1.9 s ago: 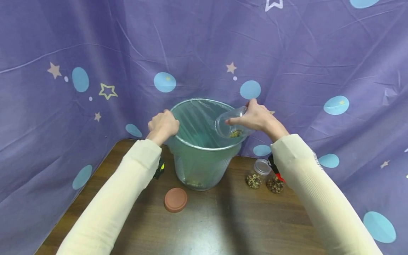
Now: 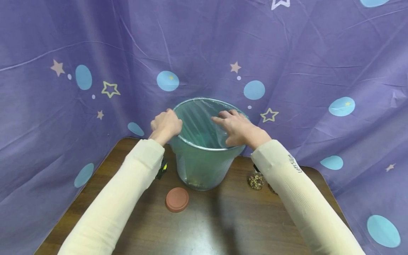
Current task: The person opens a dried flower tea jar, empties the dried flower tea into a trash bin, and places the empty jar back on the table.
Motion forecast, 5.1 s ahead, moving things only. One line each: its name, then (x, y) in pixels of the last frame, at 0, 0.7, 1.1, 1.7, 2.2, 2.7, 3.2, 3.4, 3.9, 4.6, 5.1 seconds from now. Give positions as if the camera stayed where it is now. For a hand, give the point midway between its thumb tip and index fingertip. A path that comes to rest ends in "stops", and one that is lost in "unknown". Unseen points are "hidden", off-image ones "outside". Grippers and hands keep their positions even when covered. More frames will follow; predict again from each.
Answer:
wide clear jar: (228, 132) (230, 128) (233, 123) (241, 119) (246, 118) (248, 120) (255, 123) (254, 122) (255, 124) (264, 131) (270, 136)
right hand: (215, 128) (219, 123) (228, 115) (238, 110) (245, 110) (249, 114) (252, 121) (251, 124) (252, 124) (258, 128) (264, 132)

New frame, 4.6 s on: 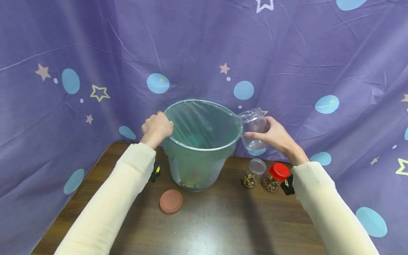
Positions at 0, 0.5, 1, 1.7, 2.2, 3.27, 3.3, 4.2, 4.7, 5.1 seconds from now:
wide clear jar: (254, 130) (259, 135) (264, 142) (260, 159) (257, 172) (254, 193) (254, 194) (254, 199) stops
right hand: (248, 128) (254, 131) (258, 138) (254, 154) (252, 168) (249, 189) (249, 190) (250, 194) (252, 196) (251, 200)

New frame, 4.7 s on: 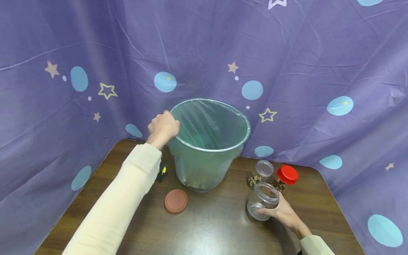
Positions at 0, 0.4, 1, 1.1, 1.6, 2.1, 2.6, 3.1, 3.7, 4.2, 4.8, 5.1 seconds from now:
left hand: (166, 119) (166, 119) (166, 120) (166, 120) (166, 119) (165, 119) (165, 120) (163, 116) (160, 132) (161, 145) (176, 166) (183, 176)
right hand: (258, 198) (258, 203) (258, 208) (258, 209) (258, 209) (258, 209) (260, 207) (263, 207) (262, 207) (263, 203) (264, 197) (264, 193)

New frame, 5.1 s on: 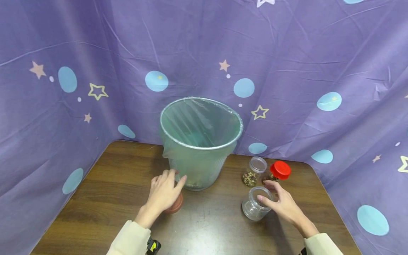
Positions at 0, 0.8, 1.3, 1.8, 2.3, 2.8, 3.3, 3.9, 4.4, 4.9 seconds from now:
left hand: (177, 175) (189, 188) (195, 192) (209, 192) (221, 189) (221, 192) (220, 194) (220, 192) (218, 191) (213, 188)
right hand: (257, 189) (258, 183) (257, 181) (258, 176) (253, 176) (250, 174) (251, 176) (249, 176) (248, 175) (250, 167)

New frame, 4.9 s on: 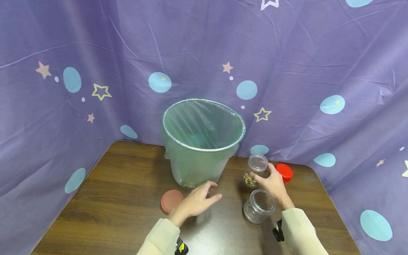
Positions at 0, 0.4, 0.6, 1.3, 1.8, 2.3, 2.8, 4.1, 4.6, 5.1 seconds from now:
slim clear jar of dried flower tea: (254, 174) (256, 173) (255, 173) (248, 185) (239, 193) (231, 202) (229, 206) (226, 199) (226, 198) (229, 198)
clear screw lid: (258, 163) (261, 161) (258, 161) (244, 171) (232, 179) (222, 189) (218, 195) (214, 189) (214, 190) (217, 187)
right hand: (251, 169) (253, 168) (252, 169) (241, 180) (230, 187) (223, 197) (219, 200) stops

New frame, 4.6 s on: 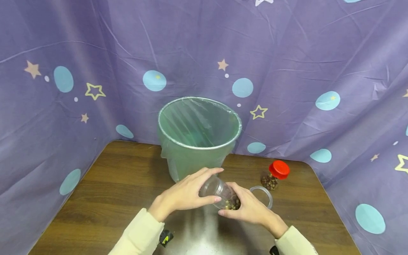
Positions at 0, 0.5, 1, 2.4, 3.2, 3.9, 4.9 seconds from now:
clear screw lid: (211, 188) (214, 185) (213, 185) (214, 180) (213, 180) (215, 186) (211, 185)
left hand: (217, 184) (216, 184) (216, 182) (212, 173) (216, 176) (216, 183) (211, 177)

